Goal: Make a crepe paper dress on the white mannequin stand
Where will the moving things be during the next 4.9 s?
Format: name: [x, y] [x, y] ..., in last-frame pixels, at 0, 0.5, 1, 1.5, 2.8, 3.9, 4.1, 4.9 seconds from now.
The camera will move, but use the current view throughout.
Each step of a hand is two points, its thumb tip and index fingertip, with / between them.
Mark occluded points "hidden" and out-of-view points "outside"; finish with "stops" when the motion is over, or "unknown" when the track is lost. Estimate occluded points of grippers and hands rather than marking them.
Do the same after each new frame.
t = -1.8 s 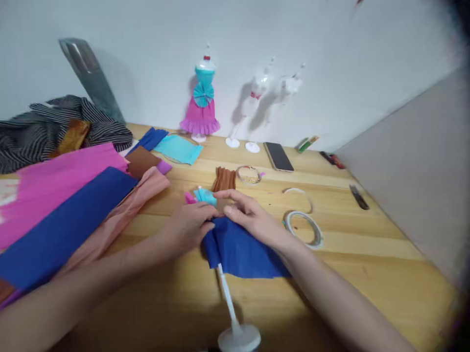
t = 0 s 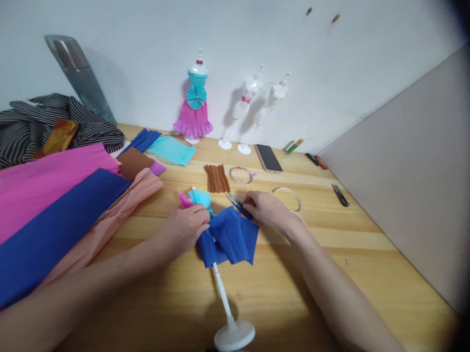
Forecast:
white mannequin stand with turquoise and pink bodice: [213, 256] [213, 257] [213, 258] [214, 258] [220, 258] [220, 270] stops
blue thread snips: [239, 205] [243, 202] [282, 255] [254, 274] [285, 254] stops
white double-sided tape roll: [297, 225] [297, 225] [297, 225] [297, 225] [293, 220] [245, 171] [230, 167] [233, 190]
left hand: [205, 221]/[203, 229] [207, 220]/[204, 229] [209, 221]/[206, 229] [209, 222]/[206, 229] [207, 233]/[212, 236] [228, 169]/[232, 183] [224, 166]/[226, 176] [223, 169]/[219, 187]
right hand: [246, 204]/[247, 208] [250, 208]/[252, 208] [280, 266]/[273, 256] [231, 266]/[239, 272] [286, 230]/[289, 237] [300, 169]/[264, 184] [291, 214]/[276, 224] [250, 216]/[248, 225]

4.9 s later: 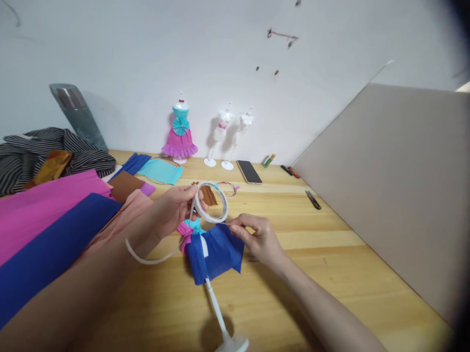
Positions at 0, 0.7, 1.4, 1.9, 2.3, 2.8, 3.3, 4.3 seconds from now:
white double-sided tape roll: [211, 202] [204, 190] [212, 207] [210, 209] [212, 213] [219, 244] [220, 249] [201, 213]
left hand: [204, 186]/[203, 201] [193, 174]/[192, 186] [199, 187]/[201, 200] [198, 188]/[199, 202] [206, 192]/[199, 209] [219, 211]/[206, 235] [219, 213]/[204, 236] [199, 187]/[192, 204]
right hand: [231, 224]/[231, 234] [234, 251]/[228, 256] [232, 220]/[229, 224] [228, 219]/[228, 223] [229, 228]/[230, 227] [238, 276]/[229, 211] [257, 299]/[213, 211] [268, 195]/[280, 210]

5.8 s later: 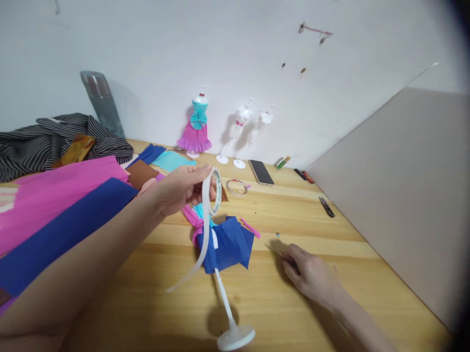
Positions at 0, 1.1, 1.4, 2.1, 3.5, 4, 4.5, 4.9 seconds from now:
blue thread snips: [287, 258] [224, 222] [225, 221] [221, 223] hidden hidden [340, 271] [230, 221]
white double-sided tape roll: [213, 192] [217, 189] [218, 190] [221, 192] [215, 186] [218, 198] [215, 203] [211, 201]
left hand: [218, 165]/[213, 186] [231, 186]/[221, 199] [231, 188]/[223, 200] [236, 195]/[223, 207] [228, 172]/[219, 190] [233, 183]/[223, 201] [221, 173]/[216, 196] [210, 170]/[216, 186]
right hand: [287, 262]/[290, 267] [228, 222]/[240, 243] [229, 221]/[232, 241] [221, 221]/[222, 240] unknown

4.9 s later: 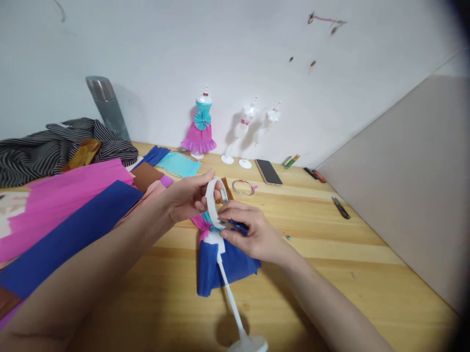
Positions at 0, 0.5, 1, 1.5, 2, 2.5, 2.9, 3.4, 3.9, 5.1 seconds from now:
blue thread snips: [237, 226] [264, 197] [269, 201] [268, 199] [265, 197] [267, 194] [249, 210] [253, 208] [250, 206] [235, 203]
white double-sided tape roll: [217, 203] [244, 190] [255, 187] [254, 188] [249, 191] [228, 180] [229, 178] [238, 181] [239, 183] hidden
left hand: [215, 171]/[221, 188] [228, 208]/[225, 217] [239, 213]/[232, 222] [236, 212]/[238, 210] [242, 212]/[234, 214] [228, 198]/[219, 199] [227, 200]/[217, 203] [231, 210]/[222, 213] [232, 210]/[223, 213] unknown
right hand: [219, 232]/[216, 229] [256, 190]/[251, 191] [252, 195]/[247, 194] [254, 191]/[250, 190] [254, 194]/[248, 191] [268, 178]/[249, 189] [243, 197]/[233, 216] [248, 195]/[239, 212] [250, 195]/[243, 217] [237, 201]/[240, 217]

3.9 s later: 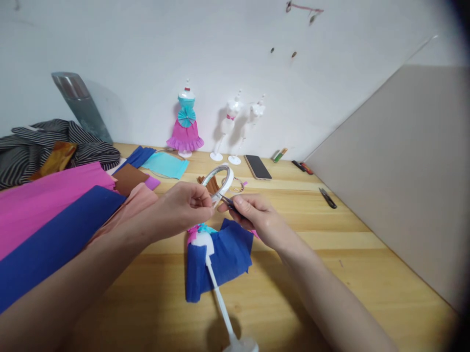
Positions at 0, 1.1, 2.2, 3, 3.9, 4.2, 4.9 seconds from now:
blue thread snips: [234, 206] [219, 203] [261, 199] [257, 204] [269, 215] [272, 230] [269, 232]
white double-sided tape roll: [218, 183] hidden [258, 194] [253, 205] stops
short piece of white tape: hidden hidden [216, 198] [219, 202] [249, 217] [232, 225] [210, 235]
right hand: [231, 195]/[228, 218] [220, 202]/[225, 217] [259, 203]/[263, 206] [255, 217]/[258, 213] [261, 218]/[262, 217] [266, 229]/[262, 227] [222, 225]/[228, 233]

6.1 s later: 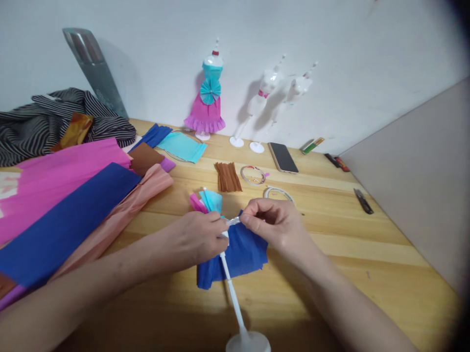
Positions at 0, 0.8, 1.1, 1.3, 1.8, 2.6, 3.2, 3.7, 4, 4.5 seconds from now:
dark blue crepe paper skirt piece: [236, 252] [231, 256] [231, 254] [235, 246] [231, 255] [226, 253] [228, 250] [233, 250] stops
short piece of white tape: [234, 221] [222, 226] [220, 230] [225, 232] [238, 237] [233, 254] [233, 252] [248, 256] [244, 258] hidden
left hand: [220, 240]/[217, 246] [207, 223]/[209, 233] [204, 229]/[208, 239] [204, 214]/[211, 221] [205, 224]/[202, 230] [206, 219]/[197, 229] [208, 233]/[204, 243] [209, 238]/[213, 243] unknown
right hand: [239, 217]/[249, 227] [232, 230]/[234, 239] [236, 228]/[236, 238] [243, 221]/[246, 230] [238, 222]/[248, 230] [235, 250]/[242, 250] [237, 247]/[246, 250] [256, 248]/[252, 254] [257, 249]/[255, 259] [248, 245]/[250, 254]

